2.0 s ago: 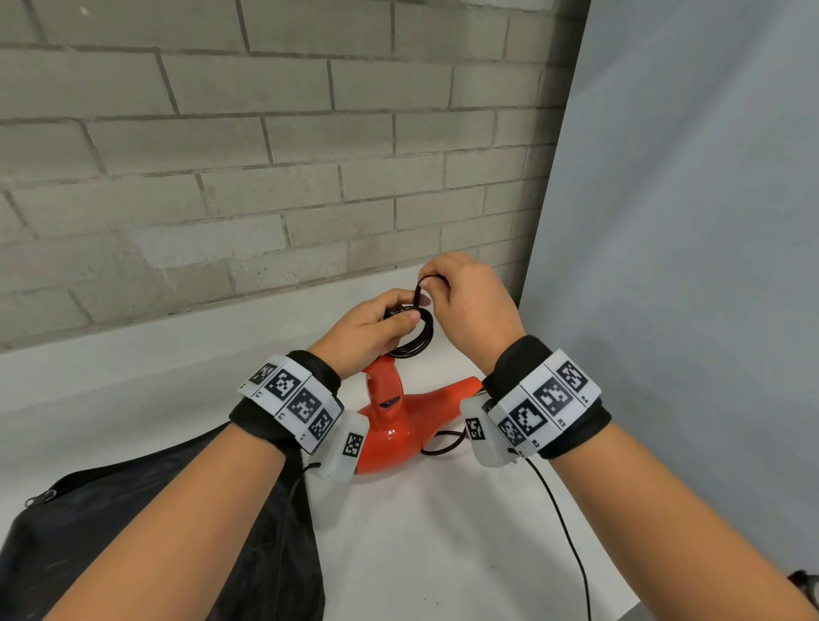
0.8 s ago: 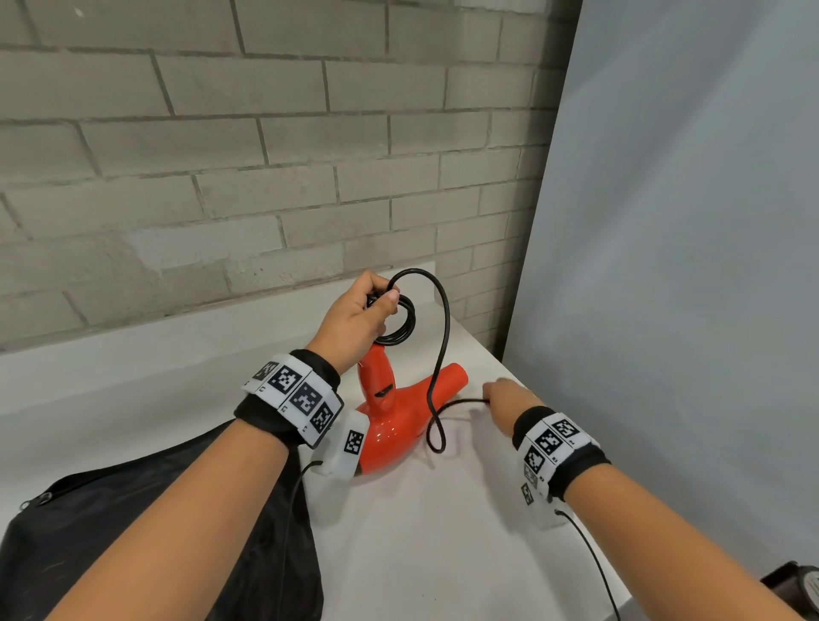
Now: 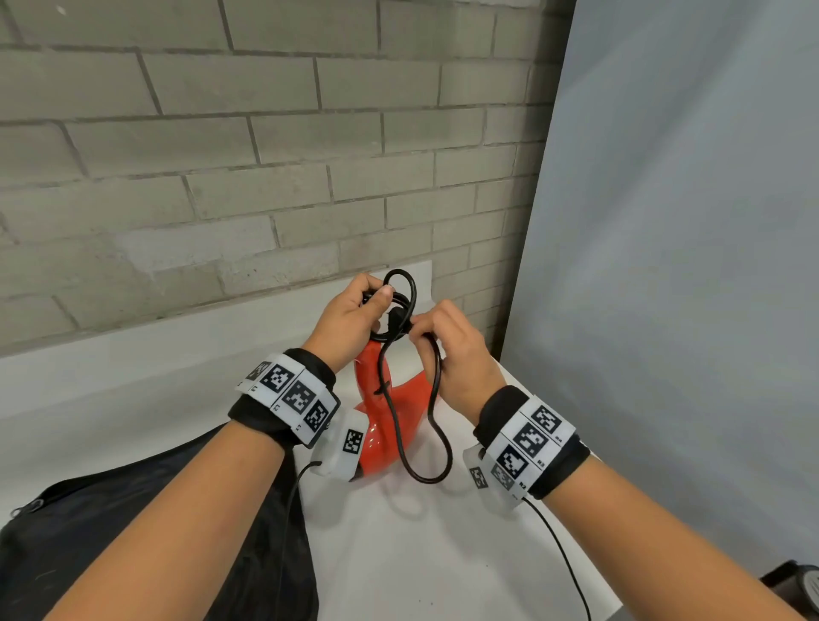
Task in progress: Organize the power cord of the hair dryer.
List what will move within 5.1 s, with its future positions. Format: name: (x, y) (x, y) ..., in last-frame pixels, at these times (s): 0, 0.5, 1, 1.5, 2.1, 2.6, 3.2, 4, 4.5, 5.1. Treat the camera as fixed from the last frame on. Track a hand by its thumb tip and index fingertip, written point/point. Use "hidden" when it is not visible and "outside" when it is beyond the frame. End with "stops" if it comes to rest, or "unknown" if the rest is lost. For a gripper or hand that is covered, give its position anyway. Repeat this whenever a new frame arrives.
red hair dryer: (389, 419) (392, 419) (400, 418) (400, 416) (394, 413) (394, 416) (398, 413) (406, 410) (408, 415) (406, 417)
black power cord: (395, 320) (410, 324) (416, 324) (410, 320) (404, 323) (409, 324) (408, 320) (403, 324) (395, 320) (399, 318)
left hand: (389, 284)/(392, 296) (409, 301)/(417, 308) (413, 300)/(427, 276) (398, 290)/(412, 286) (392, 290)/(408, 296) (401, 295)/(418, 297) (398, 291)/(413, 299) (398, 283)/(410, 298) (400, 310)/(411, 297) (400, 297)/(411, 290)
right hand: (418, 331)/(410, 336) (404, 316)/(404, 290) (470, 380)/(463, 385) (476, 412)/(480, 410) (455, 351)/(447, 361) (408, 356)/(400, 332) (461, 275)/(451, 276) (397, 352)/(382, 326) (432, 301)/(430, 315) (422, 261)/(414, 279)

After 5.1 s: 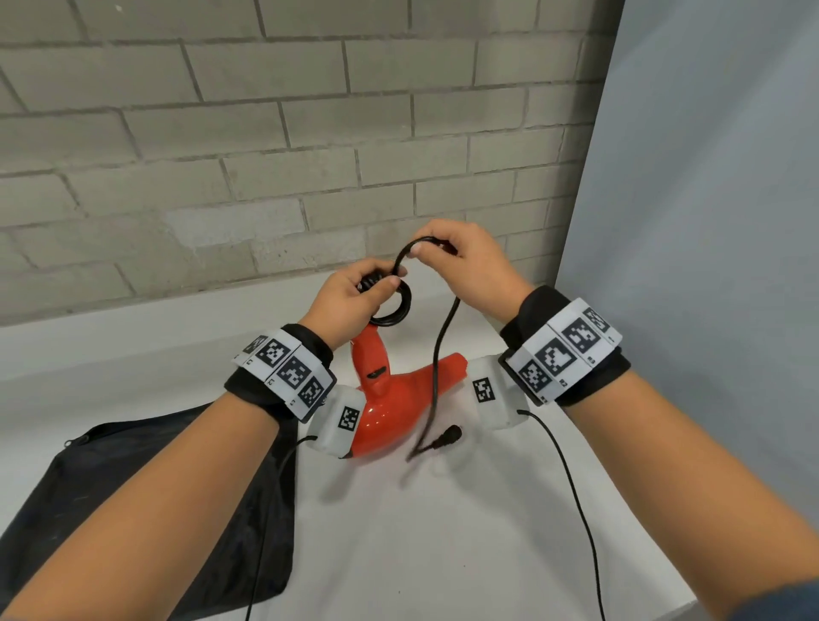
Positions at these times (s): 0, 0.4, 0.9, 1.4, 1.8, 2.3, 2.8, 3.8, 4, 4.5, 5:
black power cord: (390, 298) (393, 299) (394, 293) (400, 301) (399, 299) (412, 293) (385, 287) (402, 301) (403, 303) (412, 304) (407, 289)
left hand: (395, 277)/(406, 270) (392, 272)/(397, 272) (392, 265)/(396, 274) (396, 266)/(404, 280) (406, 264)/(408, 282) (409, 267)/(420, 280) (370, 251)/(391, 248) (407, 279)/(416, 274) (409, 283)/(408, 281) (420, 284)/(433, 273) (408, 266)/(407, 268)
right hand: (414, 239)/(406, 258) (451, 414)/(437, 413) (471, 398)/(456, 408) (415, 305)/(408, 296) (390, 303)/(394, 302) (413, 291)/(410, 263) (483, 420)/(487, 429) (420, 330)/(406, 324) (440, 291)/(433, 306) (445, 243)/(440, 256) (468, 444)/(454, 413)

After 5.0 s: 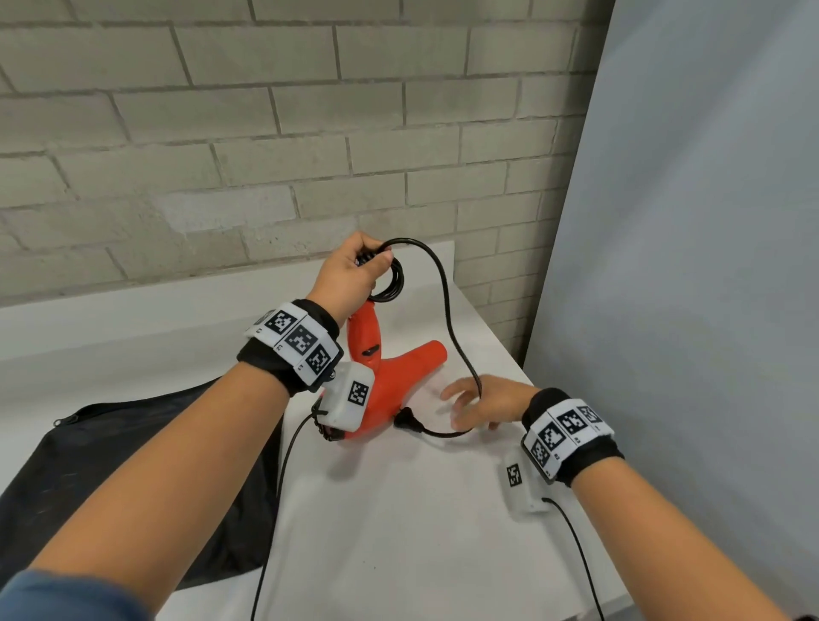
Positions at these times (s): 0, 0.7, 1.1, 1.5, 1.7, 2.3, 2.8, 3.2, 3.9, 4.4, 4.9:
black power cord: (389, 275) (390, 278) (400, 281) (410, 286) (412, 279) (380, 274) (400, 285) (413, 294) (410, 284) stops
left hand: (390, 252)/(389, 254) (388, 249)/(390, 258) (395, 248)/(402, 253) (407, 254)/(420, 264) (412, 255)/(420, 264) (370, 243)/(386, 241) (412, 274)/(416, 260) (430, 271)/(430, 270) (421, 263)/(427, 257) stops
right hand: (447, 428)/(436, 399) (438, 360)/(431, 370) (442, 275)/(443, 270) (411, 288)/(417, 287) (410, 279)/(408, 255) (427, 349)/(416, 322) (432, 312)/(421, 323) (452, 270)/(442, 282) (458, 277)/(457, 288) (448, 413)/(426, 384) (476, 333)/(480, 328)

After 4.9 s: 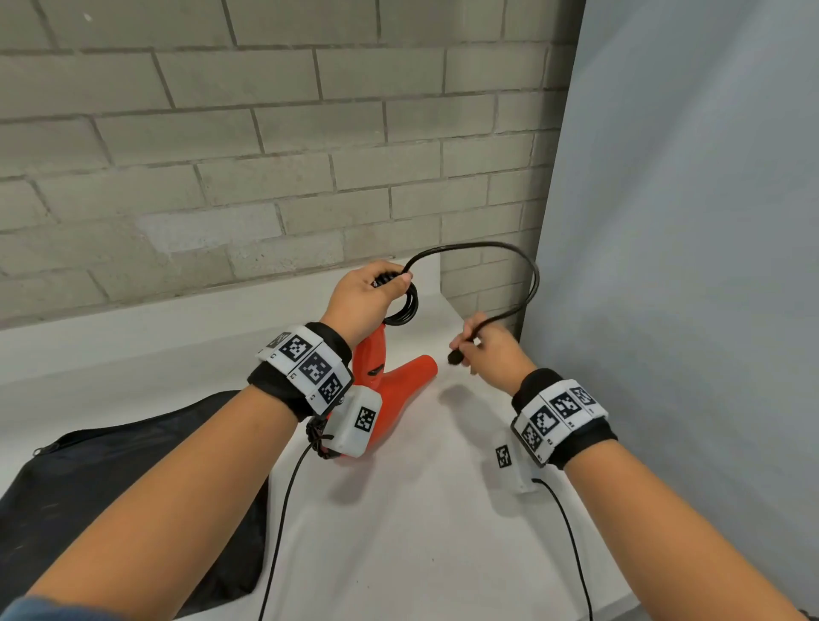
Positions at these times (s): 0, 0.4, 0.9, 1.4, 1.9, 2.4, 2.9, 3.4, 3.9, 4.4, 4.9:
black power cord: (402, 297) (403, 298) (399, 299) (416, 300) (403, 301) (406, 303) (407, 310) (401, 308) (408, 313) (381, 292) (396, 293)
left hand: (406, 272)/(412, 271) (401, 267)/(409, 277) (400, 264)/(409, 278) (414, 275)/(425, 284) (400, 269)/(419, 272) (408, 273)/(427, 271) (408, 278)/(421, 288) (416, 292)/(414, 282) (417, 296)/(430, 276) (379, 264)/(392, 262) (395, 262)/(409, 266)
right hand: (463, 343)/(467, 338) (418, 302)/(430, 296) (393, 303)/(399, 301) (413, 296)/(411, 277) (467, 392)/(466, 397) (404, 334)/(394, 312) (469, 335)/(458, 342) (446, 298)/(438, 308) (442, 259)/(432, 270) (458, 363)/(461, 364) (471, 354)/(465, 348)

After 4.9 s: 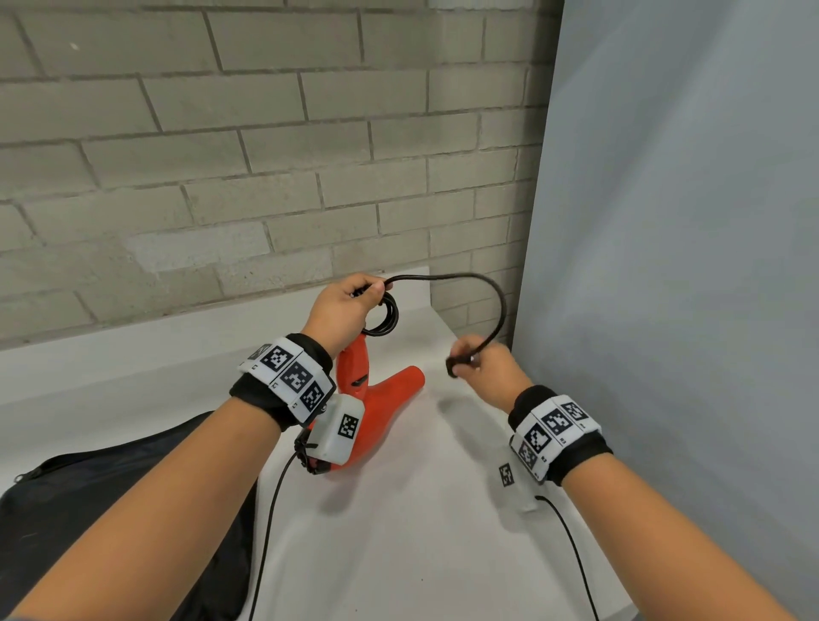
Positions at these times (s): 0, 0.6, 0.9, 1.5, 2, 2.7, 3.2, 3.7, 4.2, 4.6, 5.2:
black power cord: (381, 310) (390, 320) (398, 319) (372, 310) (383, 319) (385, 323) (384, 321) (388, 317) (392, 322) (388, 318) (397, 320)
left hand: (379, 279)/(393, 283) (390, 288)/(404, 291) (394, 293)/(407, 288) (363, 279)/(382, 275) (398, 303)/(399, 291) (400, 307)/(400, 302) (395, 300)/(404, 295) (393, 290)/(403, 293) (394, 290)/(405, 301) (393, 288)/(403, 298) (397, 292)/(415, 279)
right hand: (458, 369)/(452, 363) (381, 332)/(390, 324) (389, 318)/(389, 293) (424, 371)/(426, 377) (381, 342)/(369, 324) (426, 282)/(417, 296) (429, 312)/(426, 321) (460, 351)/(456, 353) (393, 319)/(399, 318) (384, 320)/(392, 323) (394, 335)/(404, 300)

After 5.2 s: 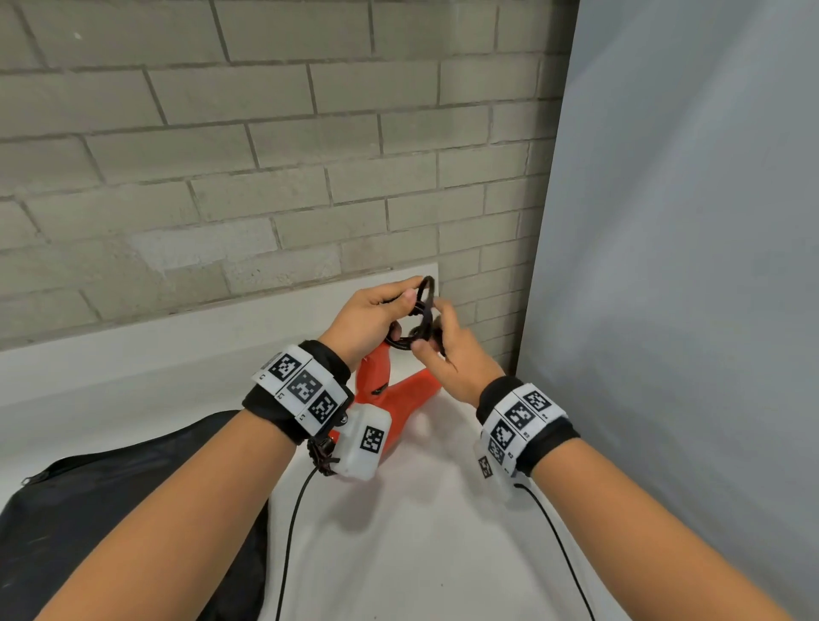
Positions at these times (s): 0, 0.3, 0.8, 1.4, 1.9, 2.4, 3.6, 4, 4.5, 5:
left hand: (414, 290)/(432, 277) (412, 293)/(418, 295) (421, 307)/(424, 298) (430, 316)/(437, 303) (415, 292)/(421, 296) (419, 291)/(427, 294) (427, 307)/(430, 291) (428, 311)/(427, 293) (425, 311)/(437, 295) (414, 291)/(419, 285)
right hand: (410, 334)/(419, 298) (469, 378)/(457, 387) (437, 315)/(441, 331) (440, 273)/(442, 290) (491, 369)/(484, 370) (414, 326)/(427, 316) (439, 328)/(430, 341) (463, 275)/(455, 284) (437, 283)/(427, 296) (469, 339)/(457, 335)

